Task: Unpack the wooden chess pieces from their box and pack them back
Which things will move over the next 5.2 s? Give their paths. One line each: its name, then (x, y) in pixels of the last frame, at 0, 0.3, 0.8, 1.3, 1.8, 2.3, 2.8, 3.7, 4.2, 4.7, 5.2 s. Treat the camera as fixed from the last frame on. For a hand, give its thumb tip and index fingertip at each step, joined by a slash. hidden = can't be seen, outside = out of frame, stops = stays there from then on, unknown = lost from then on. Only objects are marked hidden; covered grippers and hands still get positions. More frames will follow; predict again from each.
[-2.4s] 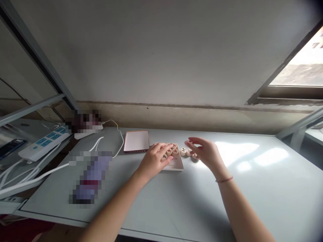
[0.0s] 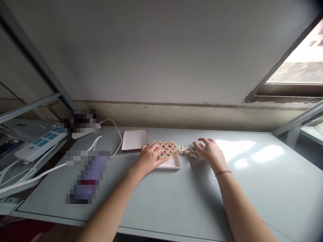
round wooden chess piece: (199, 146) (199, 146) (199, 142) (175, 149) (181, 146) (174, 155) stops
round wooden chess piece: (181, 149) (181, 149) (181, 149) hidden hidden hidden hidden (182, 150) (161, 154) (157, 158) (156, 161)
left hand: (166, 159)/(163, 155) (167, 158)/(164, 155) (167, 156)/(168, 150) (170, 154)/(172, 146) (175, 159)/(176, 161) (163, 155)/(165, 154) (163, 156)/(166, 157) (160, 154)/(163, 152) (164, 157)/(166, 151) (154, 162)/(159, 159) (155, 163)/(158, 167)
right hand: (196, 142)/(198, 141) (195, 146)/(195, 145) (194, 141)/(192, 141) (172, 147)/(170, 147) (181, 146)/(180, 144) (175, 160)/(174, 162) (177, 160)/(176, 163) (181, 151)/(178, 146) (166, 156)/(167, 152) (169, 153)/(169, 150) (168, 154)/(168, 152)

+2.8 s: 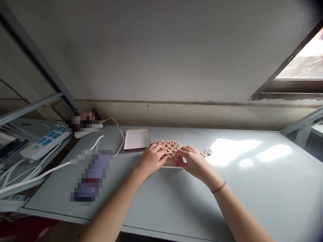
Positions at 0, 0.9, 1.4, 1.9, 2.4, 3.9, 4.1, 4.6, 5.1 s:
round wooden chess piece: hidden (185, 149) (164, 154) (159, 158) (159, 161) stops
round wooden chess piece: (190, 150) (190, 150) (190, 150) (190, 150) (190, 150) (190, 150) (190, 150) (190, 150) (172, 151)
round wooden chess piece: hidden hidden hidden hidden (196, 152) (196, 152) (196, 152) (196, 152) (178, 153)
left hand: (166, 156)/(168, 156) (163, 154)/(165, 152) (167, 157)/(168, 151) (156, 162)/(162, 159) (157, 163)/(160, 167) (155, 156)/(160, 157) (155, 154)/(159, 156) (158, 152)/(162, 155) (172, 159)/(173, 146)
right hand: (180, 159)/(179, 162) (184, 150)/(181, 146) (169, 156)/(170, 152) (172, 153)/(172, 149) (171, 154)/(171, 152) (166, 165)/(161, 165) (165, 165)/(159, 165) (192, 152)/(189, 142) (175, 153)/(175, 149)

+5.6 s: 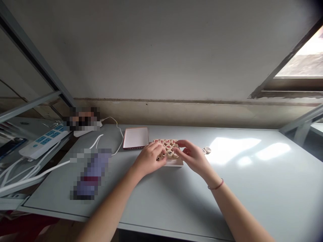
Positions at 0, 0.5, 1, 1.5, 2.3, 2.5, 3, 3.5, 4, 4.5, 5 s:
round wooden chess piece: (163, 154) (164, 160) hidden hidden hidden hidden hidden hidden hidden hidden hidden
round wooden chess piece: (175, 153) (174, 153) (165, 160) (165, 159) hidden hidden hidden hidden hidden hidden hidden
round wooden chess piece: hidden hidden (195, 151) (195, 151) (195, 151) (196, 151) (201, 155) (188, 152) (171, 154) (171, 160) hidden
round wooden chess piece: (200, 158) (200, 158) (200, 158) (200, 158) (200, 158) (201, 158) (204, 156) (193, 154) (178, 154) (181, 151) (174, 160)
left hand: (165, 156)/(165, 155) (168, 163)/(170, 162) (158, 154)/(160, 154) (159, 155)/(160, 154) (172, 169)/(172, 163) (173, 170)/(171, 164) (172, 168)/(172, 161) (172, 162)/(175, 154) (173, 158)/(175, 152) (174, 162)/(172, 161) (171, 167)/(170, 161)
right hand: (175, 148)/(175, 147) (174, 151)/(174, 148) (168, 161)/(173, 162) (170, 160)/(167, 163) (203, 153)/(199, 147) (196, 153)/(192, 148) (201, 158)/(198, 157) (186, 154)/(184, 152) (175, 153)/(174, 152) (179, 149)/(179, 149) (177, 162)/(173, 161)

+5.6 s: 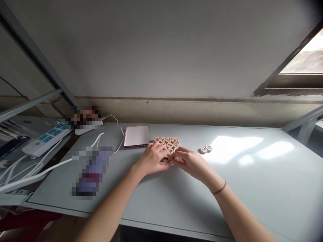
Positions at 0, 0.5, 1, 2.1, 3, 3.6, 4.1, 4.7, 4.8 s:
printed chess box lid: (137, 136) (137, 136) (137, 136) (137, 136) (137, 136) (137, 135) (175, 127) (166, 144) (166, 145)
round wooden chess piece: (203, 150) (203, 150) (203, 149) (174, 152) (176, 159) hidden hidden hidden hidden
round wooden chess piece: (208, 149) (208, 149) (208, 149) (180, 151) (182, 153) (178, 158) (178, 158) hidden hidden
left hand: (170, 163)/(170, 158) (181, 168)/(175, 161) (179, 167)/(175, 161) (178, 157)/(179, 150) (180, 166)/(180, 159) (150, 143)/(149, 140) (154, 136)/(156, 128) (153, 142)/(154, 145) (153, 145)/(154, 146)
right hand: (173, 159)/(174, 163) (215, 144)/(211, 140) (202, 150)/(199, 148) (179, 153)/(176, 150) (183, 157)/(181, 154) (179, 158)/(178, 161) (180, 145)/(182, 134) (178, 145)/(176, 143) (178, 147)/(175, 145)

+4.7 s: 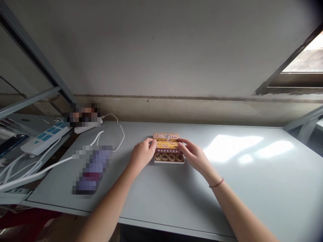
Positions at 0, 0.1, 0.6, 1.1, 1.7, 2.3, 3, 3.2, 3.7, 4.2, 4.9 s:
printed chess box lid: (167, 143) (167, 144) (168, 150) (165, 145) stops
left hand: (154, 141)/(155, 144) (154, 143)/(154, 145) (157, 154)/(154, 156) (153, 143)/(151, 149) (147, 133)/(146, 138) (148, 135)/(146, 141) stops
right hand: (180, 144)/(176, 142) (179, 146)/(176, 144) (177, 160)/(175, 152) (176, 151)/(175, 145) (182, 135)/(183, 140) (183, 138)/(185, 143) stops

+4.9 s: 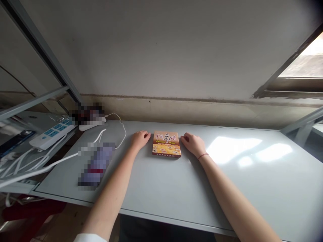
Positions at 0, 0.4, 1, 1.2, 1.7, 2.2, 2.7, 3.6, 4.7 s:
printed chess box lid: (166, 144) (166, 144) (166, 144) (166, 144) (166, 144) (168, 143) (162, 132) (141, 134) (138, 142)
left hand: (149, 134)/(147, 139) (149, 134)/(147, 139) (149, 134)/(147, 140) (149, 134)/(147, 140) (152, 129)/(152, 134) (157, 137)/(160, 136) (172, 141)/(169, 126) (150, 135)/(150, 135) (152, 137)/(151, 141)
right hand: (183, 137)/(185, 143) (183, 137)/(185, 143) (183, 138)/(186, 143) (183, 138)/(186, 143) (179, 133)/(178, 135) (180, 132)/(178, 134) (174, 138)/(167, 129) (180, 137)/(177, 133) (177, 137)/(175, 137)

